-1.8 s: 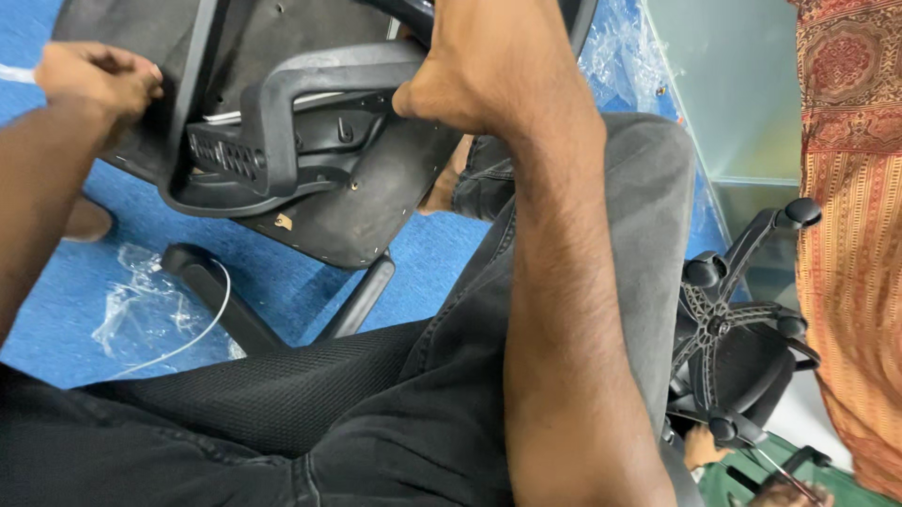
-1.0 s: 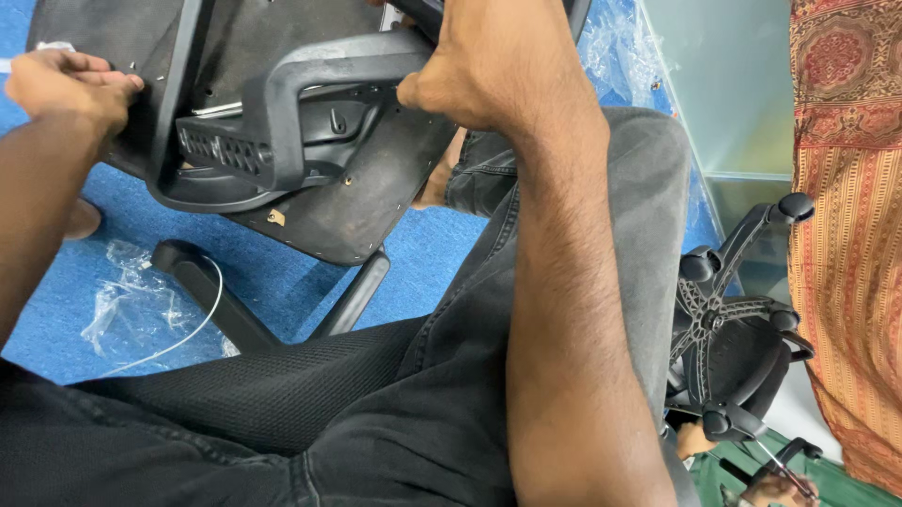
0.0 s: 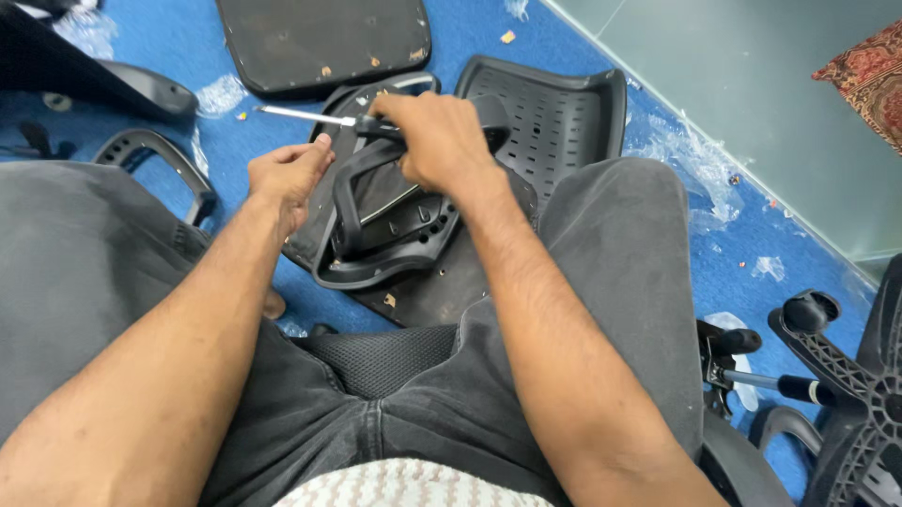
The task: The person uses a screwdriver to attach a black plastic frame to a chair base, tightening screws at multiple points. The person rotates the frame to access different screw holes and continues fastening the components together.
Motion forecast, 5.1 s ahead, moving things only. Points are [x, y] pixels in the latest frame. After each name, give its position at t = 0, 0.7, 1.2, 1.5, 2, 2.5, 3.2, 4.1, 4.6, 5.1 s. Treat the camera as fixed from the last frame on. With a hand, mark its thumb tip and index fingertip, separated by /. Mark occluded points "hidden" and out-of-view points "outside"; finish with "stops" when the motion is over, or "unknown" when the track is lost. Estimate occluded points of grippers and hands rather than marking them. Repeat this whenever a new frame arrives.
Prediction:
black plastic loop armrest frame: [402, 158] [397, 160] [408, 135] [393, 116] [380, 117] [371, 118] [377, 121] [378, 118] [374, 103] [386, 104]
black-handled screwdriver: [359, 124] [366, 110] [382, 99] [424, 108] [421, 125] [415, 130] [416, 131] [466, 139] [474, 123] [462, 105]
left hand: [325, 138]/[326, 151] [372, 140]/[375, 161] [394, 165]/[382, 165] [381, 152]/[375, 151] [373, 127]/[366, 136] [368, 111]/[362, 133] [354, 105]/[357, 97] [364, 102]/[340, 100] [347, 110]/[329, 106] [349, 116]/[343, 109]
right hand: [411, 146]/[377, 110] [408, 140]/[388, 102] [410, 134]/[407, 114] [392, 135]/[391, 144] [376, 140]/[371, 142] [373, 134]/[370, 138] [371, 129]/[371, 131] [418, 142]/[424, 144] [427, 128]/[438, 124] [408, 122]/[418, 113]

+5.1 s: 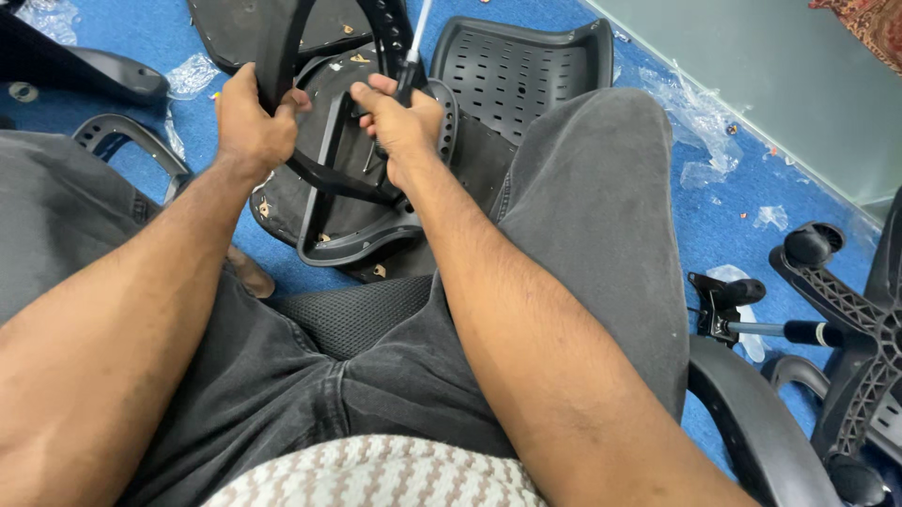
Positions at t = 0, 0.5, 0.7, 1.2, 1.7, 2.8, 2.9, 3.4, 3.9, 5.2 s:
black plastic loop armrest frame: [333, 77] [335, 100] [361, 112] [381, 114] [372, 120] [341, 147] [339, 147] [339, 147] [319, 159] [304, 130]
black-handled screwdriver: [410, 68] [358, 38] [346, 39] [368, 61] [381, 74] [398, 113] [400, 100] [394, 91] [386, 90] [383, 76]
left hand: [295, 94]/[288, 87] [280, 77]/[277, 72] [290, 99]/[290, 94] [322, 120]/[325, 109] [321, 124]/[324, 116] [332, 120]/[316, 100] [329, 119]/[319, 109] [330, 115]/[317, 101] [317, 124]/[300, 106] [264, 74]/[243, 74]
right hand: [354, 91]/[367, 83] [301, 49]/[344, 28] [296, 54]/[342, 34] [322, 77]/[362, 64] [321, 85]/[338, 81] [342, 116]/[349, 107] [343, 111]/[350, 99] [337, 105]/[346, 92] [336, 121]/[342, 101] [402, 103]/[394, 83]

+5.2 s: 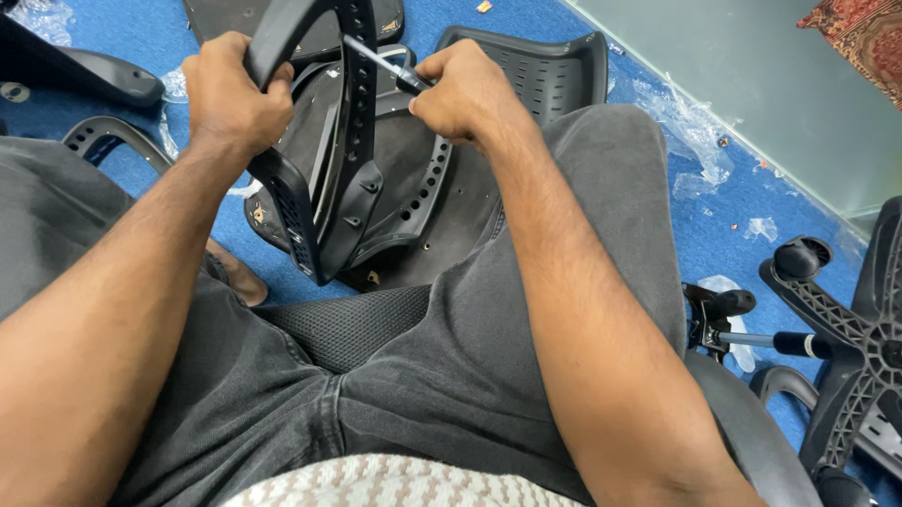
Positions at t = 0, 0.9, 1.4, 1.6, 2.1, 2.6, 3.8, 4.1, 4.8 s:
black plastic loop armrest frame: [318, 127] [321, 115] [321, 115] [319, 113] [319, 114] [317, 107] stops
black-handled screwdriver: [402, 76] [369, 86] [366, 87] [365, 87] [364, 90] [353, 109] [355, 117] [360, 114] [357, 111]
left hand: [282, 69]/[260, 68] [278, 66]/[274, 61] [276, 65]/[272, 54] [274, 66]/[272, 61] [275, 68]/[268, 64] [271, 77]/[259, 73] stops
right hand: [419, 104]/[412, 84] [387, 96]/[384, 75] [382, 97]/[378, 79] [381, 99]/[377, 80] [380, 100]/[373, 85] [366, 116]/[371, 128] [359, 132]/[367, 128] [366, 131]/[371, 120] [364, 129]/[370, 116]

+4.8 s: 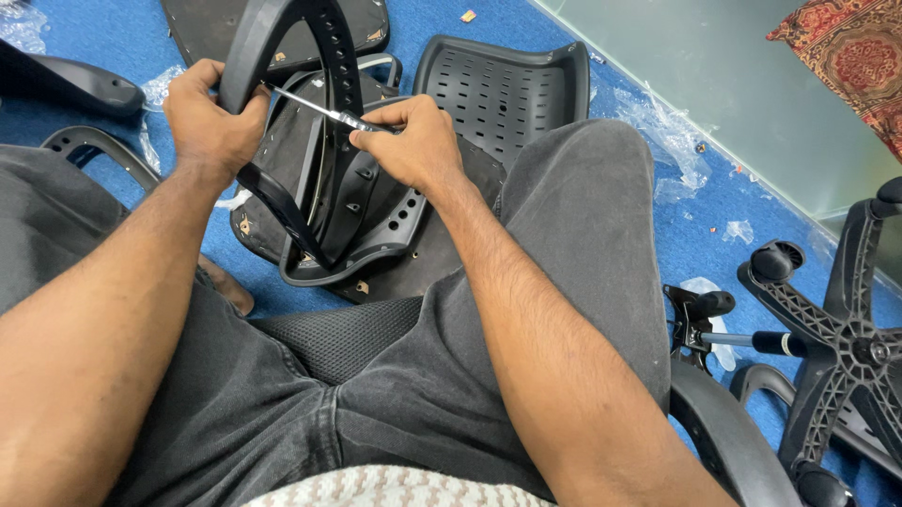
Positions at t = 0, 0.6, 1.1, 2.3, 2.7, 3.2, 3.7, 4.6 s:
right hand: [355, 140]/[361, 126] [359, 138]/[364, 132] [362, 136]/[359, 154] [367, 138]/[366, 134] [368, 131]/[367, 120] [371, 133]/[363, 114] [365, 124]/[361, 119] [363, 144]/[362, 130]

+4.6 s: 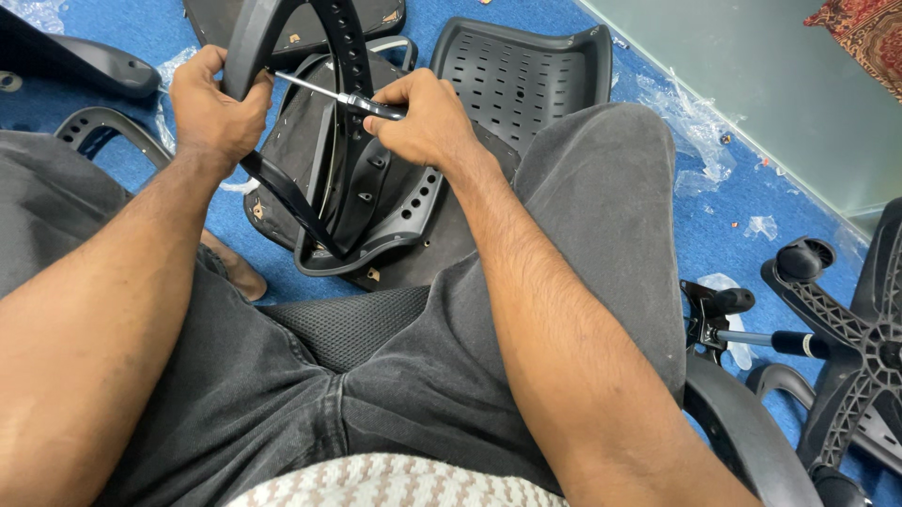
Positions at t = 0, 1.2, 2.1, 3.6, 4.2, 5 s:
black-handled screwdriver: [352, 101] [352, 105] [351, 108] [358, 106] [344, 123] [352, 121]
right hand: [372, 125]/[372, 111] [371, 129]/[372, 114] [367, 129]/[381, 117] [367, 125]/[378, 122] [360, 139]/[364, 149] [378, 128]/[379, 142]

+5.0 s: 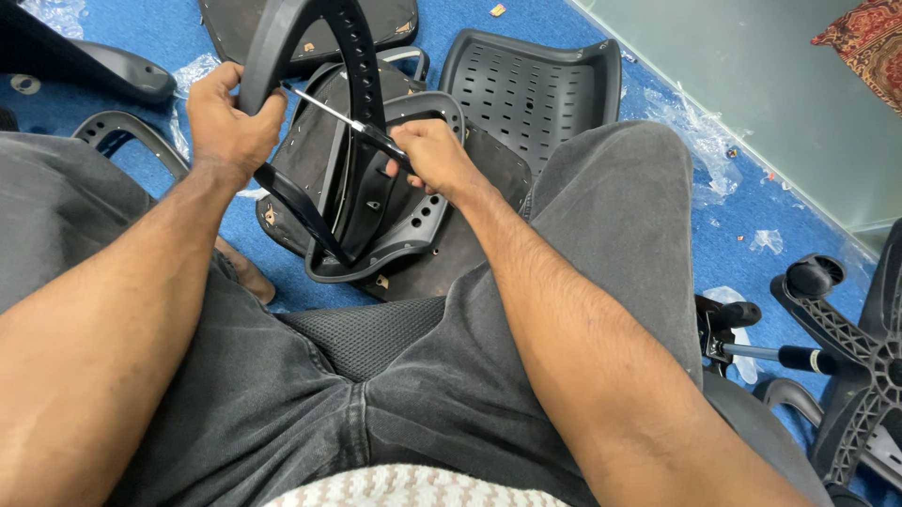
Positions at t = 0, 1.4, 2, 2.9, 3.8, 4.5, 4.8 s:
black plastic loop armrest frame: [318, 115] [332, 123] [333, 122] [332, 125] [316, 139] [313, 135] [319, 116]
black-handled screwdriver: [364, 130] [385, 115] [386, 122] [376, 151] [355, 182] [359, 176] [367, 165]
left hand: [281, 91]/[273, 87] [293, 99]/[283, 91] [296, 102]/[284, 94] [297, 138]/[271, 128] [283, 147]/[269, 134] [280, 145]/[275, 130] [290, 131]/[269, 99]
right hand: [390, 137]/[390, 151] [406, 122]/[409, 130] [409, 128]/[414, 136] [399, 177]/[409, 163] [385, 182]/[376, 210] [371, 180]/[375, 192] [378, 179]/[382, 201]

